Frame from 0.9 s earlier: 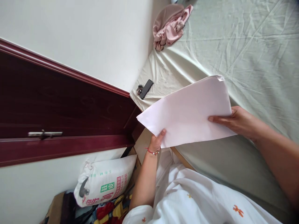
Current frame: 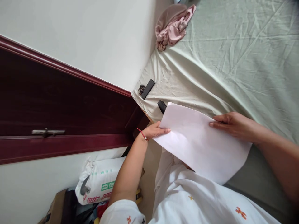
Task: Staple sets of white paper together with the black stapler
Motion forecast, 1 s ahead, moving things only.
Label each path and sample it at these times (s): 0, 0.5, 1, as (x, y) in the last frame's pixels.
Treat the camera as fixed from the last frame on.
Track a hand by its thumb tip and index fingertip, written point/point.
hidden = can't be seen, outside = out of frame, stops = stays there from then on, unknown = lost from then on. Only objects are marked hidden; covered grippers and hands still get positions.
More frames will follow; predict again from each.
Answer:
stack of white paper: (203, 142) (206, 136) (205, 129)
left hand: (170, 130)/(171, 130) (170, 122)/(167, 123) (162, 114)/(161, 111)
right hand: (207, 124)/(223, 129) (212, 119)/(215, 126) (213, 116)/(217, 123)

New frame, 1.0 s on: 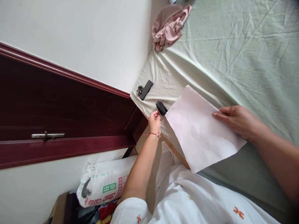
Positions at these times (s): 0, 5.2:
stack of white paper: (203, 129) (200, 118)
left hand: (160, 115)/(159, 112) (155, 132)/(168, 129)
right hand: (211, 115)/(214, 122) (214, 111)/(213, 112)

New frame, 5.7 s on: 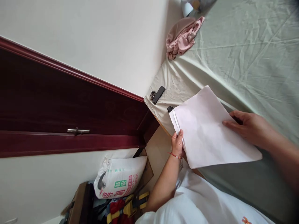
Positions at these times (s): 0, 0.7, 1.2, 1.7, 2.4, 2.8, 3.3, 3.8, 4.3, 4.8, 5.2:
left hand: (183, 130)/(184, 129) (176, 129)/(181, 131) (180, 130)/(179, 132) (178, 131)/(180, 133) (180, 131)/(179, 133) (180, 131)/(175, 130) (178, 131)/(180, 133) (181, 132)/(180, 136) (180, 131)/(180, 135) (179, 131)/(180, 136) (179, 131)/(177, 131)

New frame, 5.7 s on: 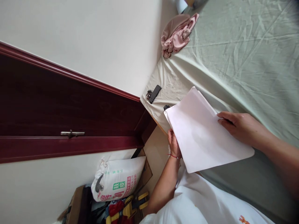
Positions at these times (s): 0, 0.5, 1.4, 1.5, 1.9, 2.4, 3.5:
right hand: (221, 120)/(214, 120) (220, 118)/(221, 122) (219, 120)/(217, 122) stops

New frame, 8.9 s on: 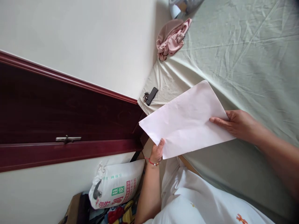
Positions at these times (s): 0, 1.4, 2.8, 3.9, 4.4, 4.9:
stack of white paper: (188, 121) (207, 138) (206, 133) (198, 120) (206, 135) (207, 135)
left hand: (163, 138)/(163, 131) (170, 127)/(168, 128) (167, 125)/(166, 117) (163, 130)/(174, 124) (181, 129)/(181, 127) (174, 126)/(177, 126)
right hand: (207, 120)/(219, 128) (215, 120)/(216, 126) (218, 118)/(218, 123) (217, 111)/(216, 116) (214, 119)/(218, 121) (217, 118)/(222, 123)

